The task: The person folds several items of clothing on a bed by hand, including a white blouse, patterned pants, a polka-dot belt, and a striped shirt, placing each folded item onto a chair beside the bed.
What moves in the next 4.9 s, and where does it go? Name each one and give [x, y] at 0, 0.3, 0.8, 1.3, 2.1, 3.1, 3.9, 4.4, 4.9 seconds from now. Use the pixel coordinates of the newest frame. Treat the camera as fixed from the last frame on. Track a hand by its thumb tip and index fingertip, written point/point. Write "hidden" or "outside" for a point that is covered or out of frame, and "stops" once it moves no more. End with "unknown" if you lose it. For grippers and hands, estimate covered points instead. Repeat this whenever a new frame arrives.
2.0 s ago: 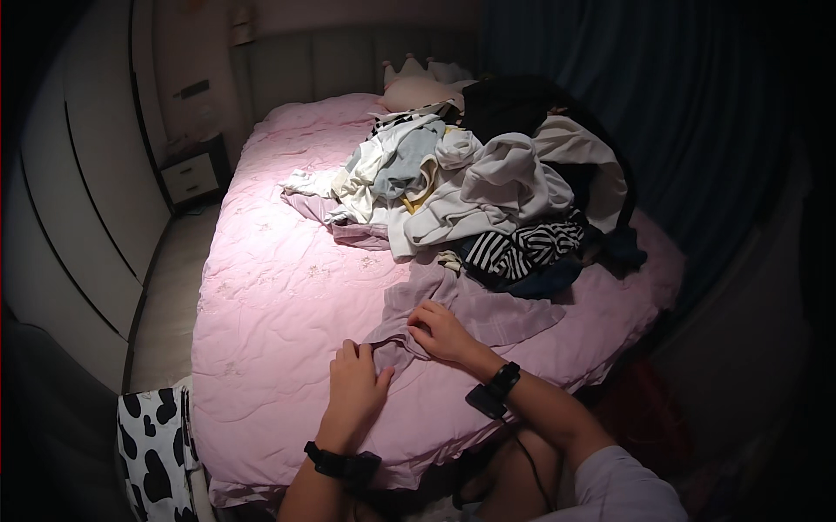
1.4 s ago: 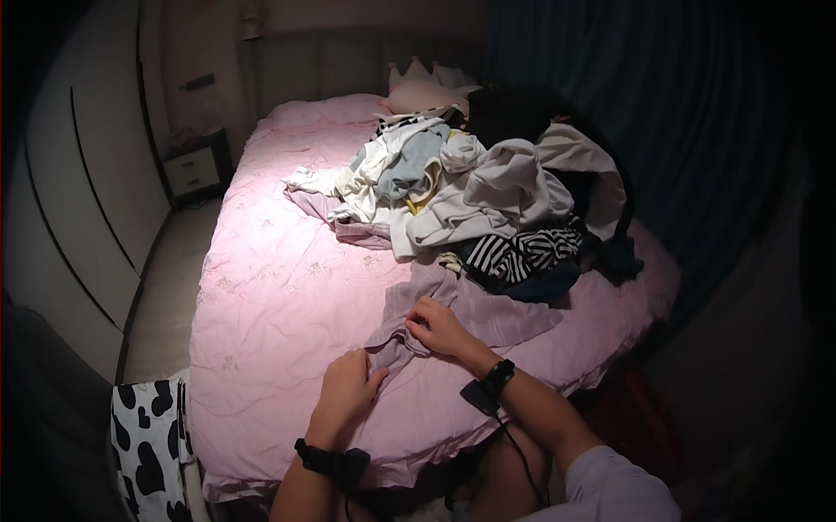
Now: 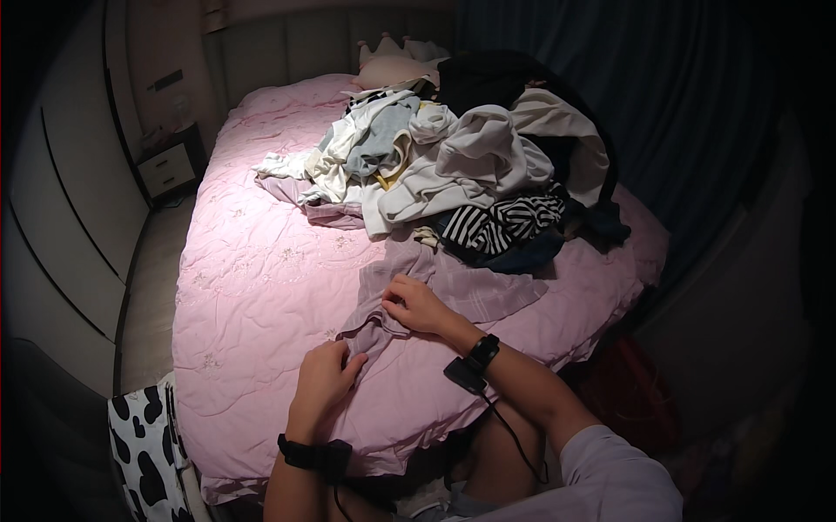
cream polka-dot fabric belt: [425, 236] [425, 236] [435, 236] [406, 307] [374, 307] [315, 302] [320, 306] [335, 295] [311, 307]
lilac plaid cloth: [441, 290] [420, 293] [427, 282] [402, 310] stops
left hand: [363, 358]/[342, 365] [362, 361]/[339, 366] [360, 360]/[336, 363] [354, 347]/[334, 317] [297, 355]/[321, 359] [222, 344]/[198, 320] [231, 344]/[210, 332] [210, 332]/[213, 329] [190, 336]/[190, 328]
right hand: [383, 303]/[387, 299] [402, 257]/[407, 241] [423, 247]/[427, 245] [308, 431]/[331, 419] [381, 299]/[381, 279] [377, 280]/[378, 269] [414, 251]/[417, 254] [433, 241]/[437, 259] [436, 246]/[435, 261]

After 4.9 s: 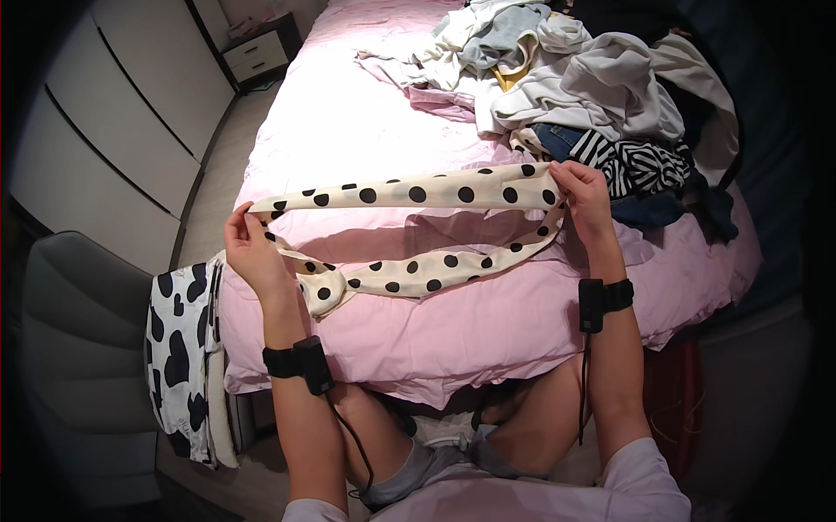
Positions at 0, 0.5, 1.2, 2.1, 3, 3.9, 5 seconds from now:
cream polka-dot fabric belt: [398, 193] [396, 203] [437, 216] [484, 254] [441, 233] [485, 239] [473, 285]
left hand: [249, 212]/[251, 204] [197, 247]/[196, 239] [416, 238]/[406, 207] [355, 215]/[344, 206] [364, 251]/[354, 240] [390, 230]/[398, 226] [450, 279]/[452, 274]
right hand: [554, 164]/[549, 181] [557, 168]/[553, 174] [534, 188]/[533, 183] [654, 189]/[676, 165] [490, 203]/[502, 203] [576, 174]/[582, 167] [476, 253]/[488, 260]

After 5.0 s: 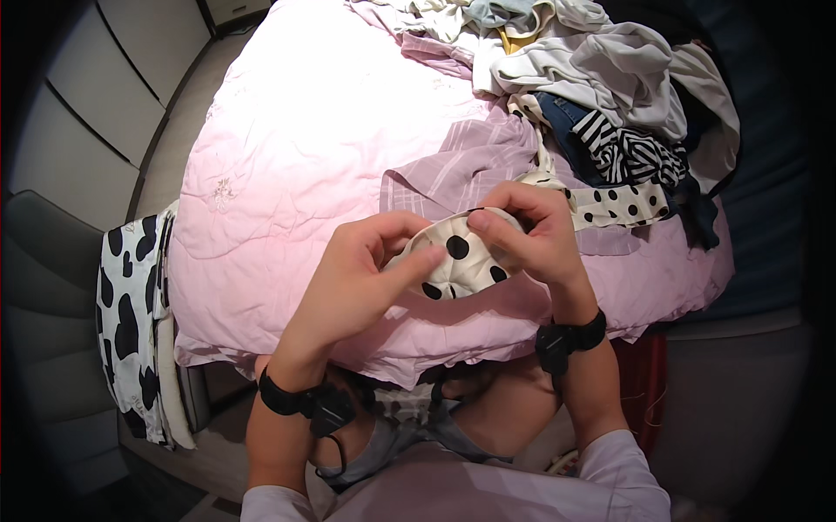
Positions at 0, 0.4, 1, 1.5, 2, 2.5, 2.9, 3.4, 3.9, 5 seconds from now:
cream polka-dot fabric belt: [464, 258] [426, 263] [414, 263] [430, 266] [364, 261] [362, 269] [326, 226] [114, 331] outside outside
left hand: [439, 250]/[440, 244] [411, 242]/[389, 238] [415, 238]/[381, 229] [407, 274]/[405, 257] [283, 225]/[265, 229] [279, 263]/[274, 249] [171, 197]/[160, 175] unknown
right hand: [472, 221]/[482, 232] [456, 336]/[449, 316] [448, 343]/[438, 321] [434, 324]/[426, 310] [433, 284]/[429, 279] [407, 284]/[403, 273] [390, 308]/[399, 280] [379, 279]/[406, 196] [237, 438]/[213, 415] [298, 505]/[273, 491]

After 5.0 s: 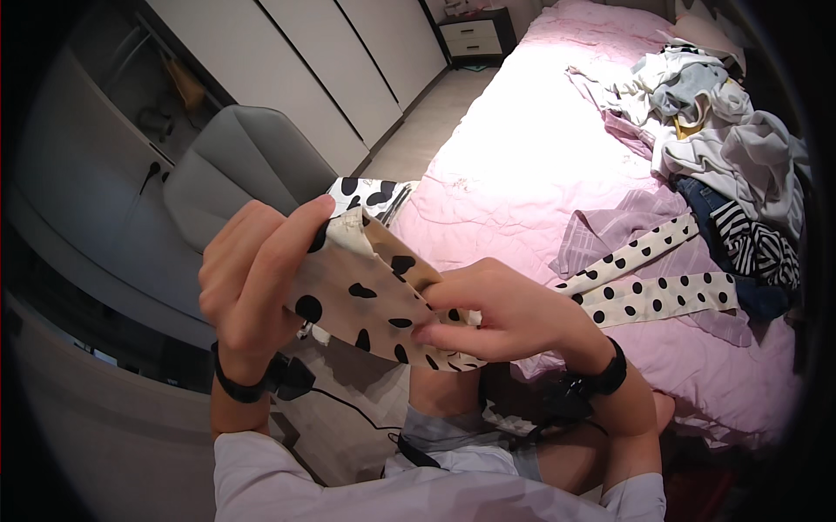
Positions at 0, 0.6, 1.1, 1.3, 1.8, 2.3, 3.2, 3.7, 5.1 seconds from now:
cream polka-dot fabric belt: [379, 300] [342, 318] [320, 352] [301, 395] [283, 333] [299, 327] [310, 302] [303, 295] [320, 353]
left hand: [321, 257]/[318, 193] [214, 240]/[192, 212] [145, 242]/[135, 225] [108, 243]/[102, 226] [57, 184]/[40, 165] unknown
right hand: [429, 338]/[421, 323] [405, 353]/[433, 345] [390, 383]/[411, 377] [367, 421]/[384, 416] [405, 367]/[394, 346] [412, 302]/[412, 243] [401, 340]/[391, 327] [400, 327]/[398, 311] [396, 399]/[430, 385]

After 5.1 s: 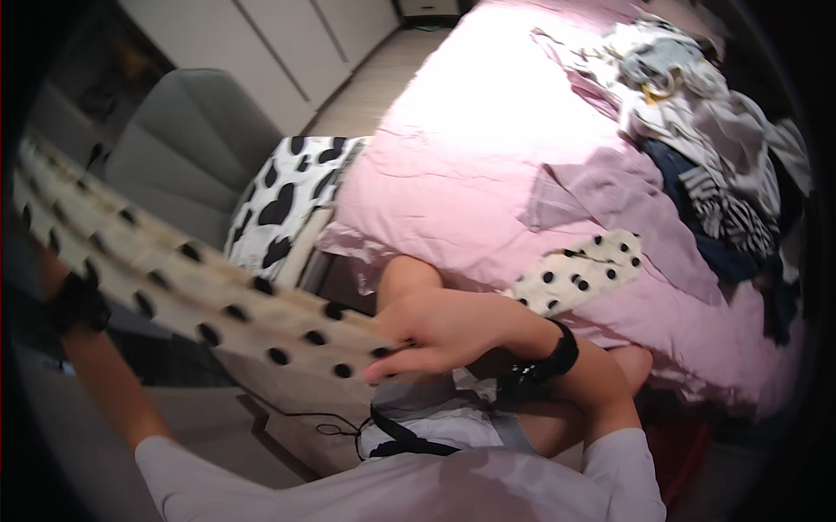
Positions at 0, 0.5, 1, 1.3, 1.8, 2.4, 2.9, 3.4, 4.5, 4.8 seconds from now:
cream polka-dot fabric belt: [281, 333] [336, 431] [533, 326] [588, 210] [554, 226] [602, 254] [596, 255] [600, 257] [604, 273] [603, 274]
right hand: [375, 375]/[409, 353] [432, 473]/[446, 450] [700, 456]/[692, 458] [747, 353]/[747, 374] [717, 343]/[718, 344] [737, 361]/[742, 364] [696, 398]/[694, 389] [719, 407]/[721, 396] [726, 383]/[737, 364] [733, 375]/[738, 366]

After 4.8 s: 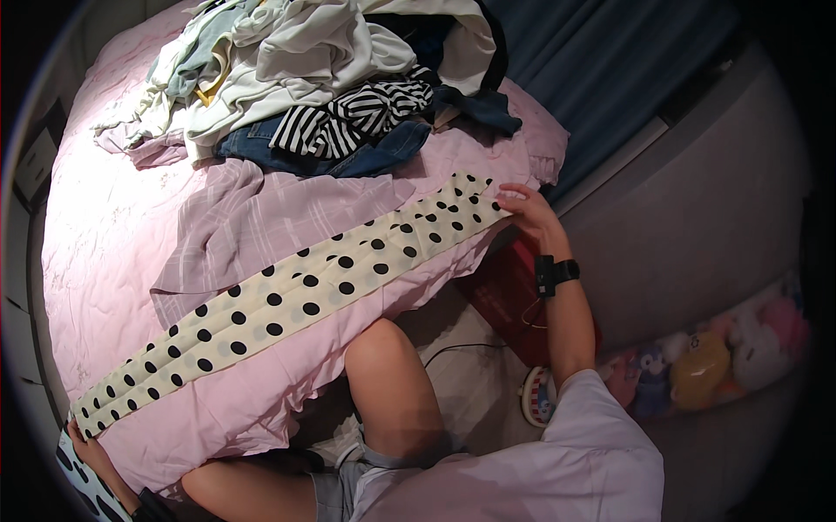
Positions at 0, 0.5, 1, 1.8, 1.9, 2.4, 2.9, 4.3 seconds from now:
cream polka-dot fabric belt: [294, 294] [276, 294] [276, 297] [243, 312] [247, 323] [267, 317] [301, 296] [281, 311]
left hand: [81, 424]/[76, 415] [80, 431]/[77, 426] [86, 439]/[77, 424] [59, 401]/[73, 424] [70, 407]/[83, 429] [74, 408]/[82, 423] [72, 399]/[79, 425] [290, 430]/[251, 385]
right hand: [501, 200]/[498, 188] [480, 181]/[483, 165] [473, 178]/[474, 175] [502, 160]/[503, 168] [497, 169]/[501, 177] [487, 180]/[493, 182] [491, 184]/[497, 185] [528, 129]/[530, 131]

